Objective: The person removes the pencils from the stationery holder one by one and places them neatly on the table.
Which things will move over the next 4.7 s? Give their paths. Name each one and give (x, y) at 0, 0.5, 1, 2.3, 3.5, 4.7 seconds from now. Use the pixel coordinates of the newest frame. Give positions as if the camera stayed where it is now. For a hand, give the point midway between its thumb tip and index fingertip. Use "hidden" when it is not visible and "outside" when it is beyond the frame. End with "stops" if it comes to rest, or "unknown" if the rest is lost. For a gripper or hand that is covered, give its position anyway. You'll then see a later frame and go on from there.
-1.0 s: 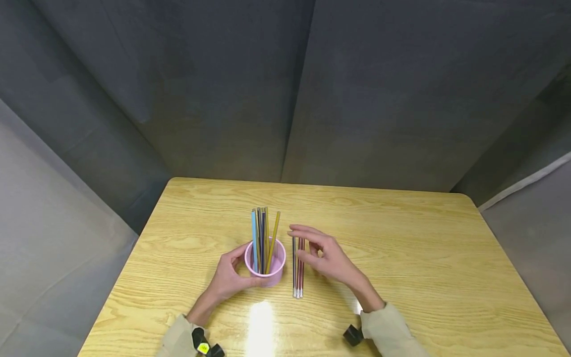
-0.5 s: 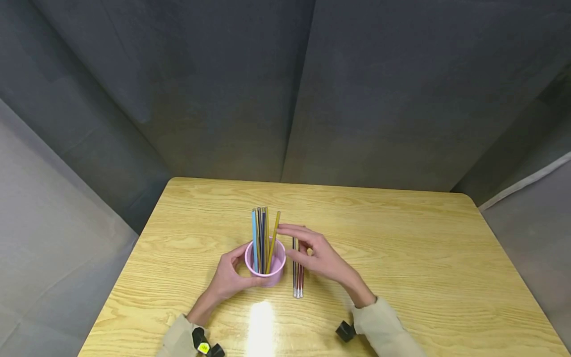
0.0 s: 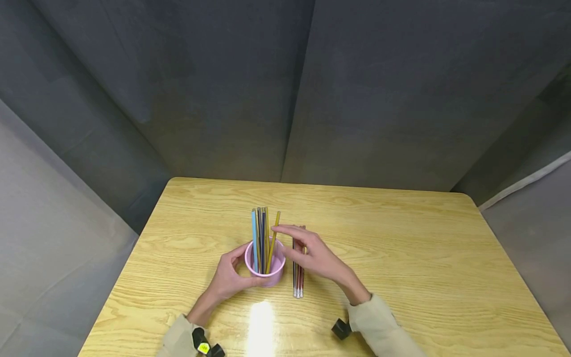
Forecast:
yellow pencil: (273, 243) (274, 243) (276, 242) (285, 233) (295, 224) (306, 243)
right hand: (286, 238) (286, 237) (288, 236) (294, 227) (301, 223) (310, 236)

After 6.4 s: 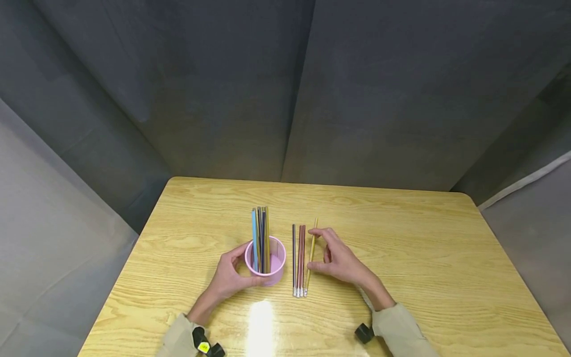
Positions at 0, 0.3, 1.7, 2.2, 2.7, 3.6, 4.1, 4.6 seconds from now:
right hand: (316, 247) (315, 247) (304, 245) (293, 245) (284, 242) (276, 237) stops

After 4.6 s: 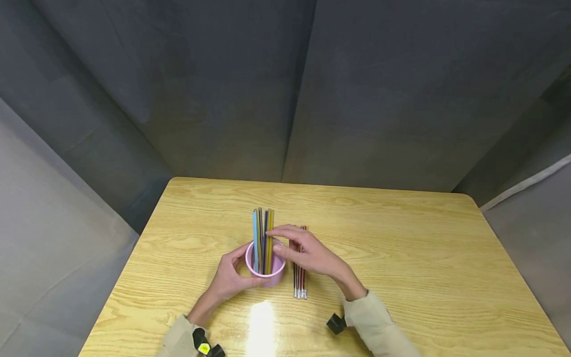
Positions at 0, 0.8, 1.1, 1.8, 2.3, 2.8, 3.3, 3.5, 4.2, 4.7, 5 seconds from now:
yellow pencil: (271, 242) (277, 239) (281, 234) (290, 226) (297, 228) (303, 229) (310, 235) (315, 240) (319, 253) (315, 259) (313, 260)
right hand: (280, 240) (286, 232) (292, 225) (298, 220) (305, 218) (312, 221) (320, 226) (323, 230) (323, 243) (320, 246) (318, 245)

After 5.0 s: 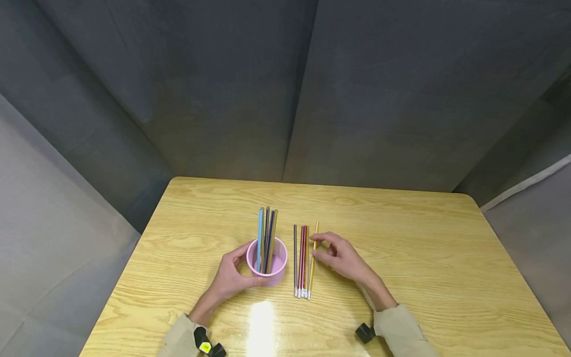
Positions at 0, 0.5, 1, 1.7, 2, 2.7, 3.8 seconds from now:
right hand: (319, 245) (320, 247) (313, 243) (294, 239) (290, 239) (283, 239) (291, 231)

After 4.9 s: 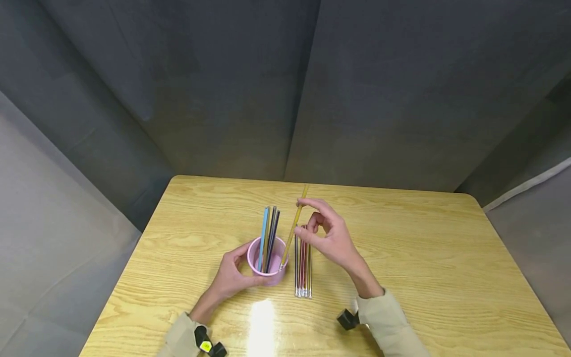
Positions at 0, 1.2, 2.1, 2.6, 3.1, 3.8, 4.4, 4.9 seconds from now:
yellow pencil: (294, 228) (316, 242) (321, 254) (319, 260) (317, 260) (350, 268) (347, 266) (315, 268)
right hand: (306, 216) (322, 229) (325, 240) (323, 244) (322, 244) (337, 237) (353, 244) (330, 248)

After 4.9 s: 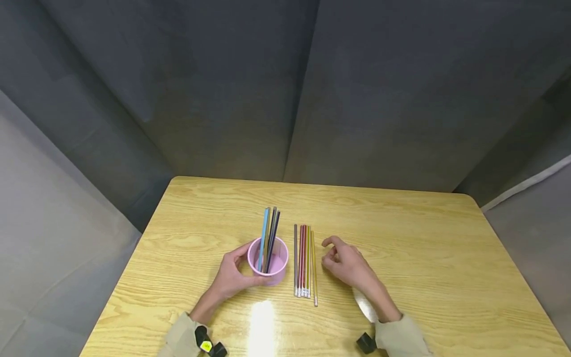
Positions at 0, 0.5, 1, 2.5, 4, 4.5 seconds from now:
dark blue pencil: (273, 242) (273, 242) (273, 242) (281, 236) (295, 229) (303, 231)
right hand: (330, 248) (297, 242) (284, 240) (292, 231) (307, 220) (311, 219)

